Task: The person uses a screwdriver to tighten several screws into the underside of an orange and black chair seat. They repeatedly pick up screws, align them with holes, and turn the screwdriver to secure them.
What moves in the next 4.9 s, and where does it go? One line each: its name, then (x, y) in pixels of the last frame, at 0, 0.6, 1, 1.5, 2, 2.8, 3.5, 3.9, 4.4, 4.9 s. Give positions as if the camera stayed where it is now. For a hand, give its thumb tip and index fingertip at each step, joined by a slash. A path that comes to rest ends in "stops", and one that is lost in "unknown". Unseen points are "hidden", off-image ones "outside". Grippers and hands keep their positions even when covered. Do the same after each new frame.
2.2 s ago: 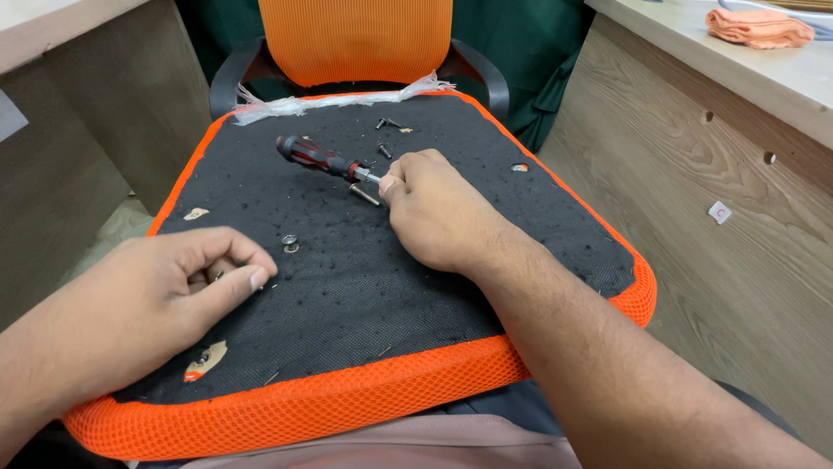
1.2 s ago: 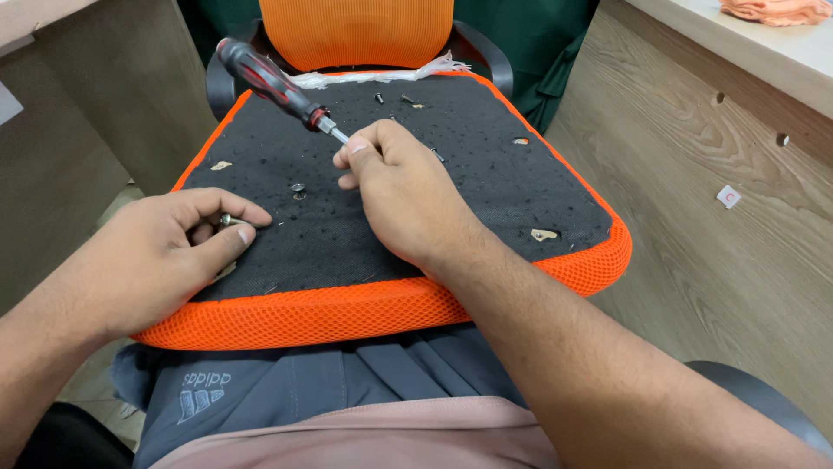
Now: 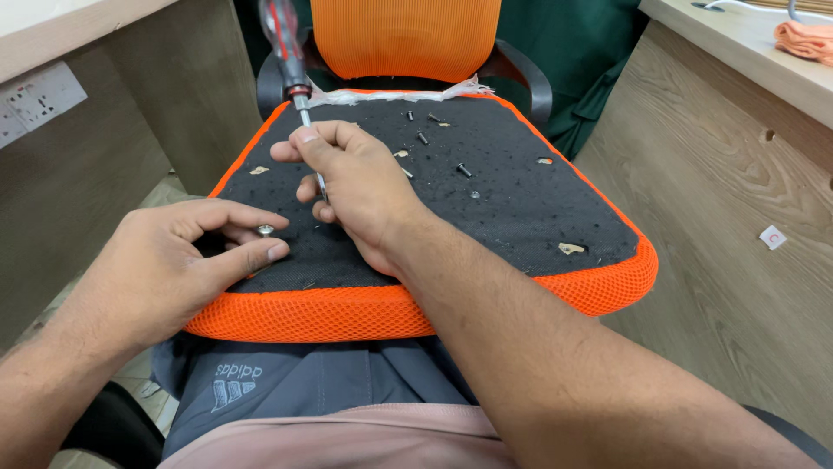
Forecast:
red and black screwdriver: (297, 86) (326, 89) (322, 90) (298, 98) (294, 99) (300, 97) (257, 97) (256, 102) (242, 115) (246, 116)
silver round-head screw: (264, 232) (261, 241) (260, 246) (249, 246) (251, 239) hidden hidden hidden (248, 245) (255, 251)
left hand: (282, 250)/(278, 232) (272, 259)/(278, 239) (271, 261)/(269, 240) (263, 259)/(257, 244) (264, 257)/(254, 238) (264, 255)/(262, 246) (253, 244)/(252, 235) (261, 253)/(252, 243) (246, 258)/(248, 240) (249, 264)/(253, 247)
right hand: (308, 138)/(295, 148) (318, 140)/(304, 138) (313, 144)/(304, 140) (283, 159)/(278, 157) (282, 159)/(275, 156) (285, 159)/(277, 153) (252, 171)/(247, 166) (238, 179)/(249, 175) (232, 190)/(231, 200) (232, 193)/(235, 197)

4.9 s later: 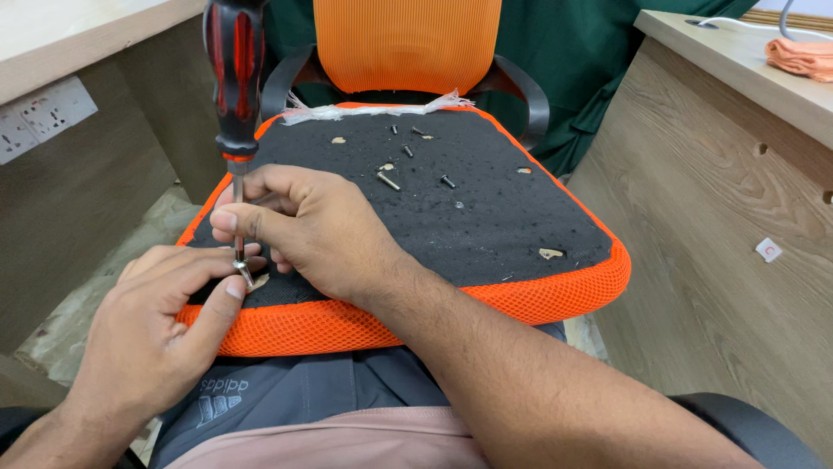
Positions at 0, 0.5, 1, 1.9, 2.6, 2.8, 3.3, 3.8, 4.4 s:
left hand: (239, 286)/(243, 269) (238, 269)/(242, 260) (245, 280)/(238, 273) (249, 221)/(245, 220) (250, 224)/(251, 219) (255, 222)/(258, 218) (245, 227)/(250, 222) (249, 231)/(254, 223) (253, 223)/(255, 221)
right hand: (222, 215)/(225, 219) (221, 217)/(220, 207) (212, 217)/(237, 219) (227, 216)/(223, 215) (235, 221)/(211, 203) (237, 221)/(214, 210) (225, 222)/(221, 212) (232, 226)/(223, 209) (230, 222)/(238, 215)

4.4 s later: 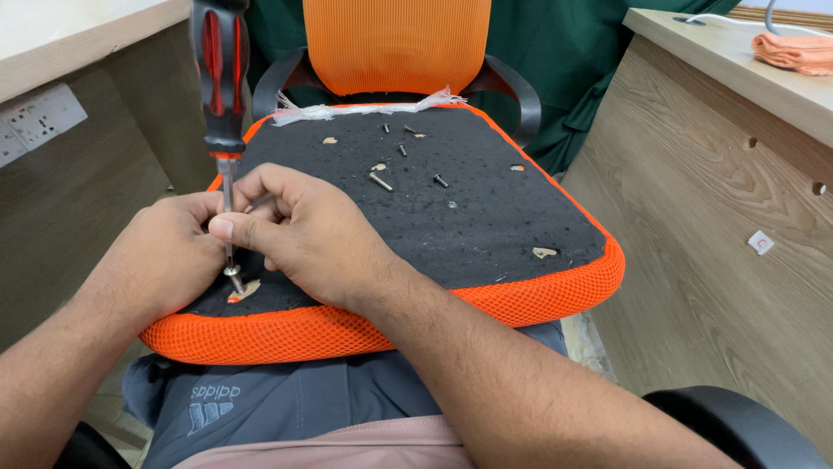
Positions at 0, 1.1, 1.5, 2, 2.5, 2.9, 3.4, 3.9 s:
red and black screwdriver: (225, 141) (234, 145) (238, 140) (234, 144) (220, 151) (221, 150) (211, 153) (205, 150)
right hand: (217, 226)/(226, 219) (211, 226)/(235, 223) (232, 214)/(216, 215) (226, 219)/(215, 216) (216, 219)/(215, 224) (225, 212)/(208, 213) (204, 230)/(209, 231) (215, 233)/(209, 231)

